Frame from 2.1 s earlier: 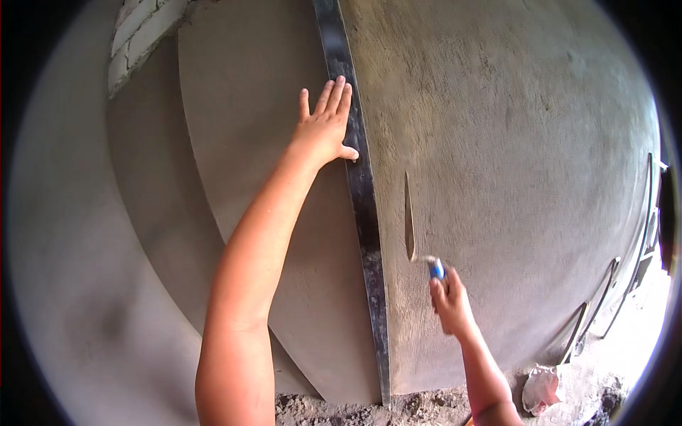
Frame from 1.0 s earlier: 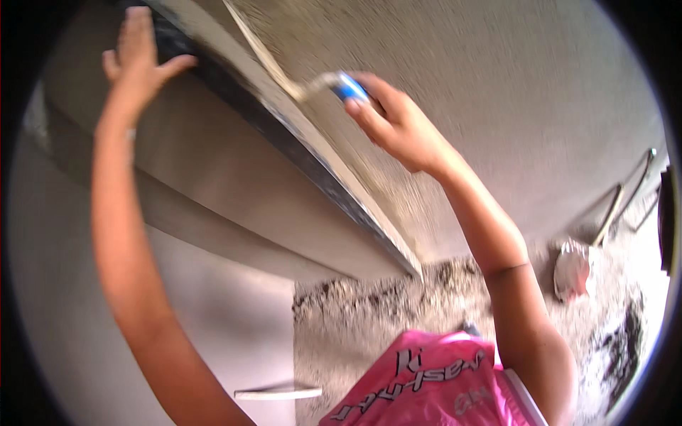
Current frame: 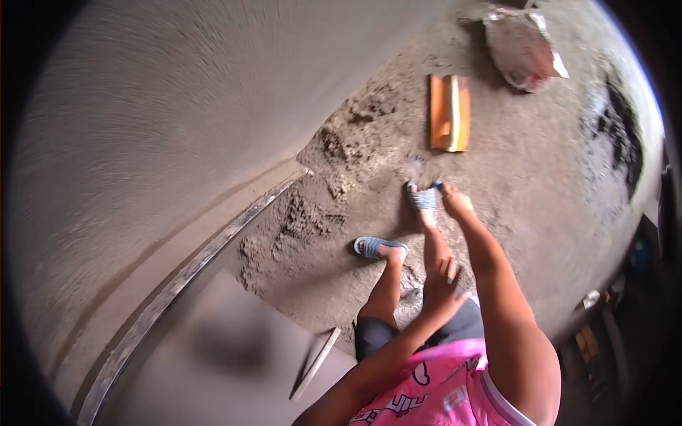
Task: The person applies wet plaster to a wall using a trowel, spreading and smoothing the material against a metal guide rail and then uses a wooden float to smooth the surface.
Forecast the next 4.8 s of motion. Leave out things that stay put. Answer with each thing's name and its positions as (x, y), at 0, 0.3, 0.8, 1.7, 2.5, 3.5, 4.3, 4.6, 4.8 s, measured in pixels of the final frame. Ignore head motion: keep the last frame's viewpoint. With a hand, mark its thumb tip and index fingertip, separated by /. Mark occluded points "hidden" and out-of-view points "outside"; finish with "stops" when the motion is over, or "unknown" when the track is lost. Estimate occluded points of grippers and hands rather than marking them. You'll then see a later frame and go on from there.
metal trowel with blue-banded handle: (426, 179) (437, 170) (437, 170) (437, 170) (437, 170) hidden hidden hidden hidden
long dark metal guide rail: (170, 290) (170, 290) (221, 322) (179, 358) (155, 387) outside (146, 421) (151, 425) (154, 420)
orange wooden float: (450, 113) (450, 113) (447, 113) (497, 140) hidden hidden hidden hidden hidden
left hand: (466, 290)/(457, 263) (469, 279)/(462, 253) (169, 354)/(167, 351) (179, 401)/(168, 388) outside (200, 402)/(194, 401) (200, 388)/(204, 382) (204, 385)/(207, 385) (206, 386)/(208, 388)
right hand: (443, 195)/(443, 186) (460, 157)/(470, 154) (448, 120)/(466, 111) (517, 170)/(507, 143) unknown

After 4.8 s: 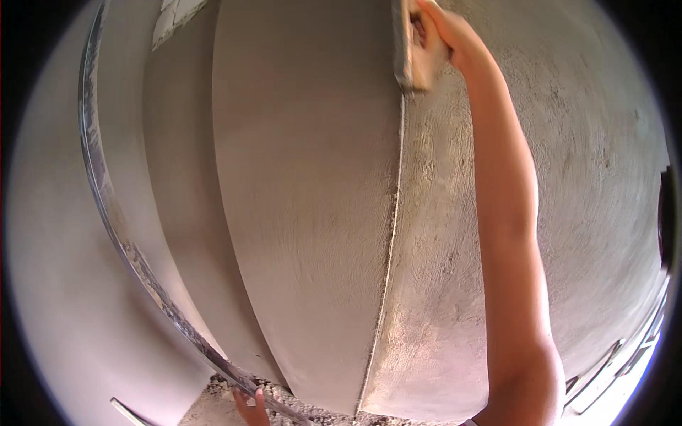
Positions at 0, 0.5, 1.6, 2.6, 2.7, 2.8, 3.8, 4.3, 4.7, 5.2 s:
long dark metal guide rail: (119, 236) (128, 256) (129, 249) (127, 253) (131, 255) (135, 256) (228, 265) (228, 229) stops
orange wooden float: (412, 30) (433, 64) (444, 26) (514, 129) (515, 141) (516, 175) (460, 180) (445, 151) (455, 2) (454, 13)
left hand: (256, 393)/(234, 387) (266, 395)/(242, 388) (262, 398)/(236, 389) (259, 380)/(243, 366) (259, 378)/(243, 364) (254, 380)/(239, 368) (284, 372)/(268, 364) (284, 388)/(253, 374) (254, 425)/(235, 422) outside
right hand: (421, 3)/(410, 20) (448, 52)/(438, 69) (449, 4)/(437, 16) (541, 118)/(519, 119) (542, 140)/(521, 138) (544, 176)/(525, 169) (481, 185)/(463, 183) (462, 150)/(447, 153) outside/(454, 1) outside

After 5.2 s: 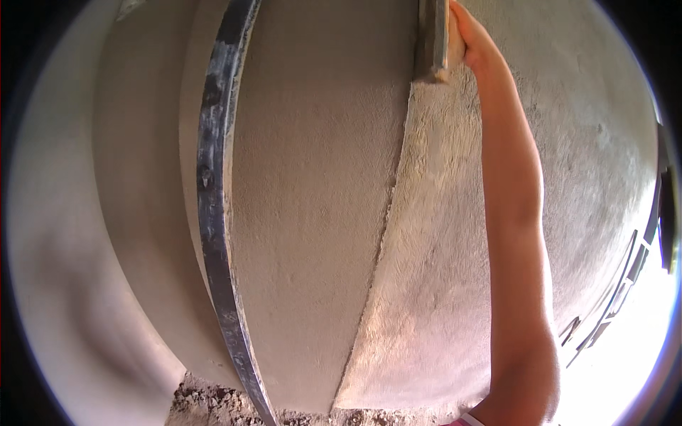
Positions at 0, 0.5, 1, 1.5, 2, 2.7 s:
orange wooden float: (436, 29) (424, 146) (395, 262) (428, 73) (429, 33) (416, 166)
right hand: outside/(436, 9) (444, 117)/(427, 130) (407, 266)/(398, 253) (445, 57)/(428, 71) (444, 14)/(429, 31) (439, 126)/(421, 138)

